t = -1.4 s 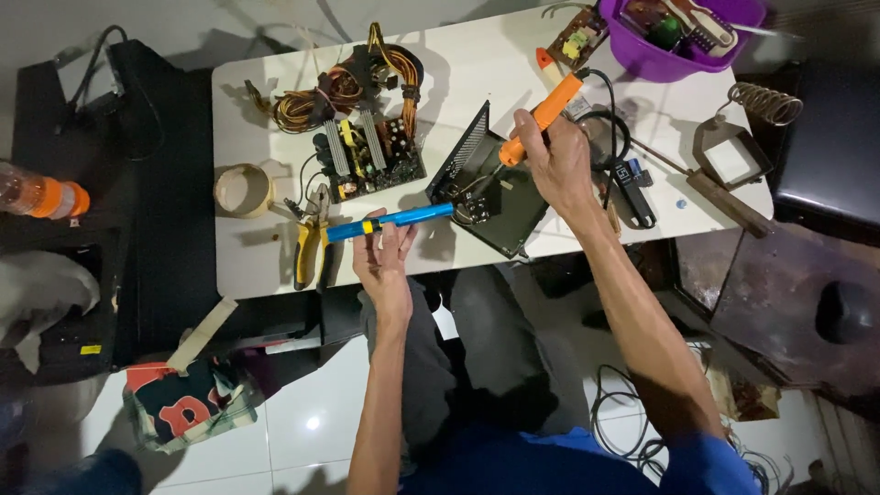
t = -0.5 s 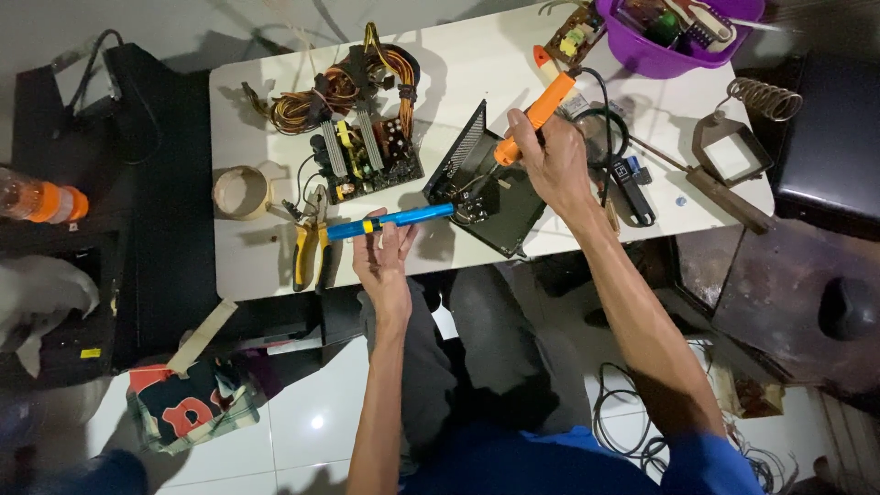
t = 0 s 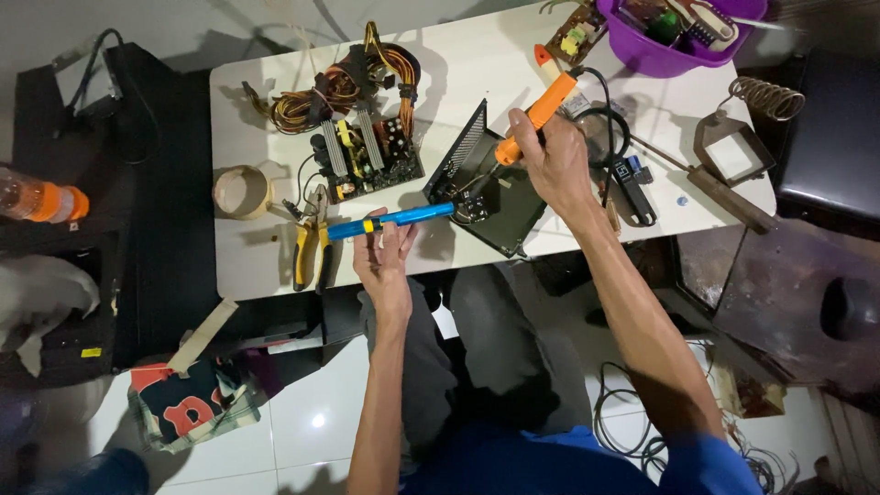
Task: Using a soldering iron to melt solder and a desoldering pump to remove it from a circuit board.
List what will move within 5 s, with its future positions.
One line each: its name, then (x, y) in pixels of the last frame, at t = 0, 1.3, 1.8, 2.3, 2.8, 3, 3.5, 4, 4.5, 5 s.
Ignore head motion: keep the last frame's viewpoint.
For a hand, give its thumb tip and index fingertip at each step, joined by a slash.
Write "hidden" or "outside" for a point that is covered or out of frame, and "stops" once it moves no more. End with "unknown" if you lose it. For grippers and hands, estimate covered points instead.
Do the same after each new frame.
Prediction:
blue desoldering pump: (392, 220) (391, 219) (391, 220) (392, 221) (393, 222) (393, 222) (393, 221) (394, 224) (401, 234) (410, 232)
left hand: (388, 225)/(382, 209) (387, 225)/(381, 209) (389, 225)/(384, 209) (390, 225)/(383, 211) (391, 227)/(383, 213) (391, 227)/(385, 212) (392, 227)/(385, 212) (394, 231)/(385, 215) (407, 240)/(394, 225) (406, 240)/(397, 226)

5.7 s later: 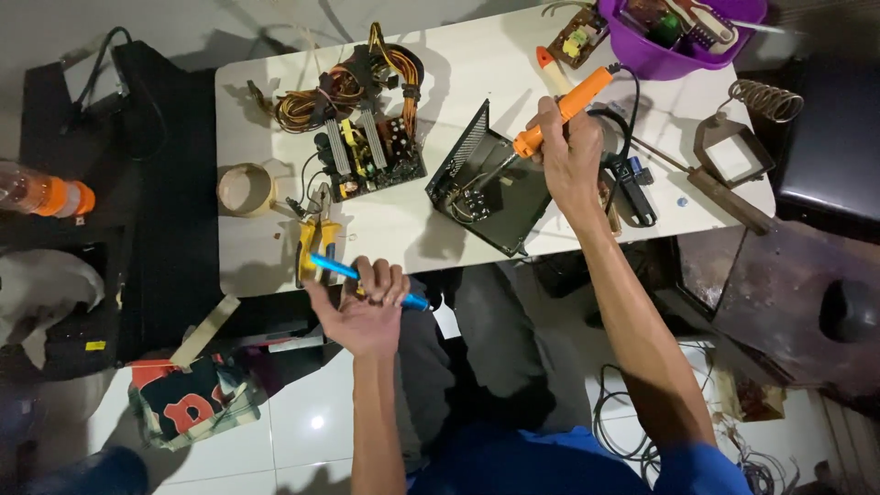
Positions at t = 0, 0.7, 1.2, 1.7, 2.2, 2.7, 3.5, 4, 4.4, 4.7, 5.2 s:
orange soldering iron: (557, 117) (545, 118) (543, 119) (547, 91) (554, 107) (531, 113) (527, 119) stops
blue desoldering pump: (369, 281) (371, 279) (386, 242) (388, 222) (401, 247) (379, 231) (378, 226) stops
black metal power supply casing: (488, 188) (488, 188) (488, 188) (488, 188) (488, 188) (472, 195) stops
left hand: (307, 279)/(366, 293) (348, 265)/(364, 266) (368, 227)/(371, 218) (381, 220)/(371, 203) (398, 227)/(401, 220) (371, 218)/(372, 195) (374, 222)/(360, 215) stops
right hand: (546, 105)/(532, 128) (535, 104)/(532, 141) (532, 104)/(530, 142) (532, 77)/(536, 119) (546, 87)/(535, 124) (520, 103)/(513, 132) (513, 109)/(506, 137) stops

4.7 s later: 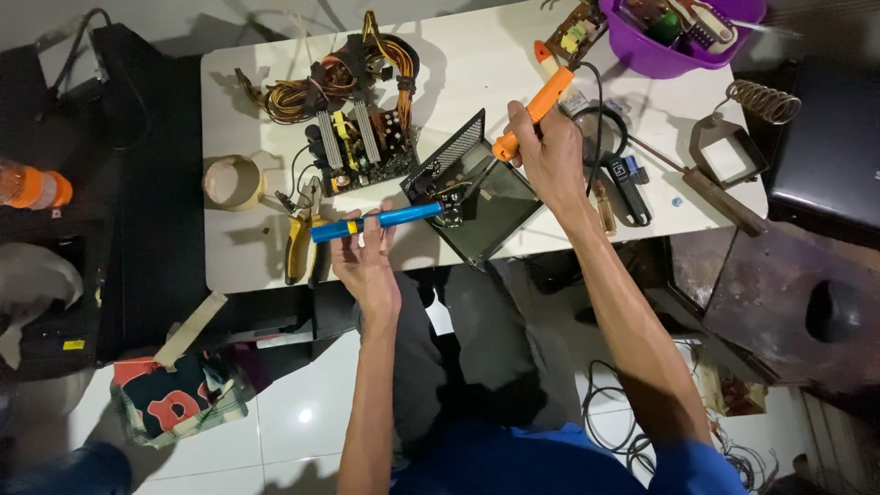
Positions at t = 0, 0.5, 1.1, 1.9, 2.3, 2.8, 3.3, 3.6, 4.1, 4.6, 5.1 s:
left hand: (375, 218)/(360, 210) (375, 217)/(362, 209) (375, 217)/(364, 210) (376, 217)/(363, 212) (376, 218)/(363, 211) (380, 219)/(365, 212) (388, 222)/(370, 214) (385, 221)/(369, 215) (384, 220)/(367, 214) (384, 220)/(369, 215) (397, 221)/(379, 215)

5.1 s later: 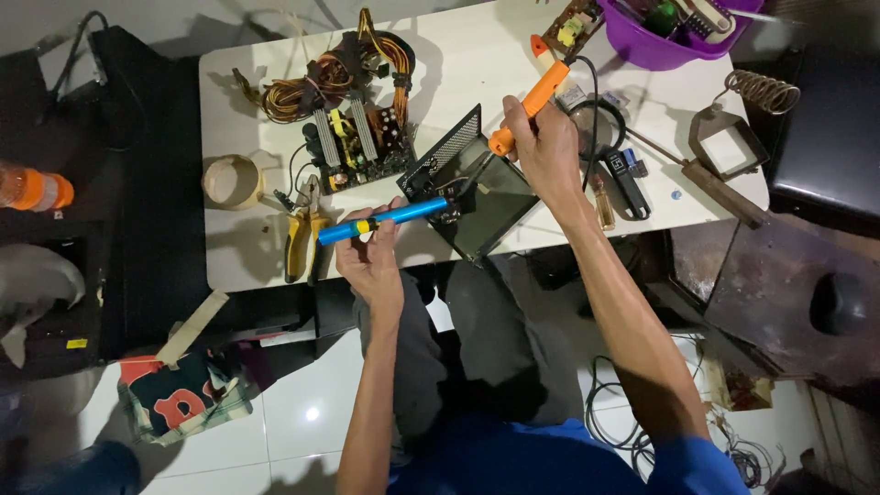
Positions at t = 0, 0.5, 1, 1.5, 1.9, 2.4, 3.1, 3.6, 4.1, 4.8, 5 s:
orange soldering iron: (527, 110) (527, 110) (527, 110) (536, 108) (538, 111) (531, 113) (529, 112) (532, 112) (532, 111) (543, 112) (524, 136)
blue desoldering pump: (384, 220) (386, 219) (386, 219) (377, 227) (358, 283) (367, 277) (369, 233) (427, 205) (427, 210) (414, 211) (408, 208)
left hand: (393, 217)/(376, 211) (399, 215)/(377, 207) (399, 217)/(377, 209) (372, 225)/(348, 215) (286, 284)/(344, 293) (317, 251)/(365, 269) (372, 211)/(355, 193) (462, 217)/(425, 218) (453, 228)/(423, 219) (432, 218)/(408, 217) (427, 227)/(401, 213)
right hand: (511, 100)/(505, 129) (511, 101)/(504, 128) (512, 100)/(505, 129) (525, 95)/(512, 123) (527, 99)/(514, 131) (516, 103)/(517, 138) (517, 100)/(513, 134) (522, 100)/(513, 130) (521, 96)/(512, 127) (530, 99)/(517, 122) (496, 135)/(500, 153)

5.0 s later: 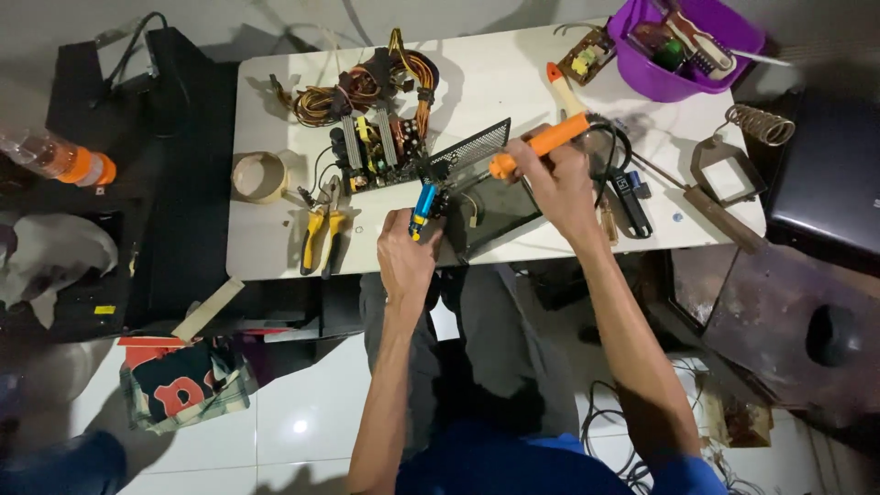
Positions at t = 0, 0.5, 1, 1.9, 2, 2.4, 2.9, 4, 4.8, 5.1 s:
orange soldering iron: (536, 147) (541, 150) (553, 131) (544, 151) stops
blue desoldering pump: (422, 212) (422, 212) (399, 210) (385, 192) (386, 195) (378, 196) stops
left hand: (438, 231)/(415, 216) (437, 231)/(415, 215) (431, 218)/(412, 203) (383, 185)/(367, 170) (383, 188)/(351, 168) (363, 185)/(360, 170) (370, 196)/(355, 184) (374, 187)/(365, 177) (371, 191)/(362, 180) (370, 193)/(360, 181)
right hand: (511, 145)/(513, 162) (525, 141)/(511, 159) (538, 114)/(521, 137) (537, 135)/(519, 154) (536, 135)/(517, 154) (537, 140)/(519, 160) stops

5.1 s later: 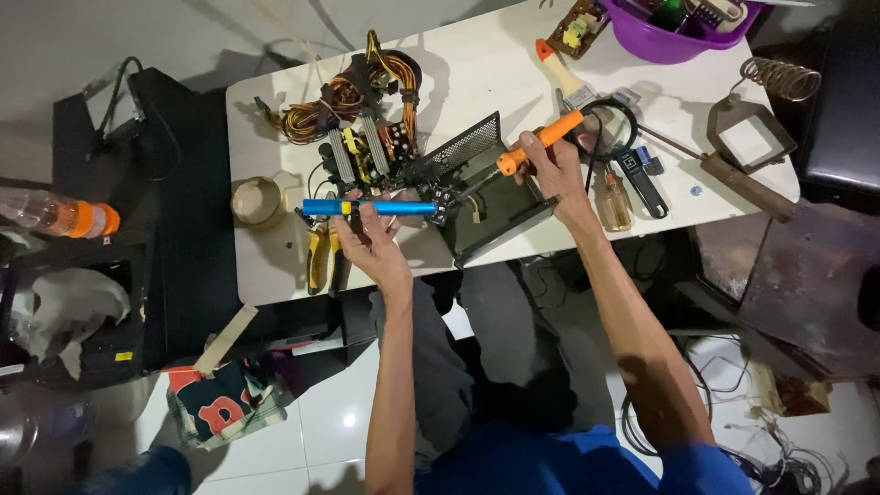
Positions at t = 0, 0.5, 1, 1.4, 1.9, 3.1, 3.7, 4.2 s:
blue desoldering pump: (370, 208) (368, 206) (368, 207) (369, 207) (369, 208) (375, 218) (387, 252) (411, 261)
left hand: (362, 209)/(351, 197) (363, 207)/(350, 197) (362, 207)/(352, 194) (365, 206)/(352, 196) (363, 206)/(353, 194) (373, 216)/(359, 203) (393, 255)/(372, 248) (427, 264)/(404, 260)

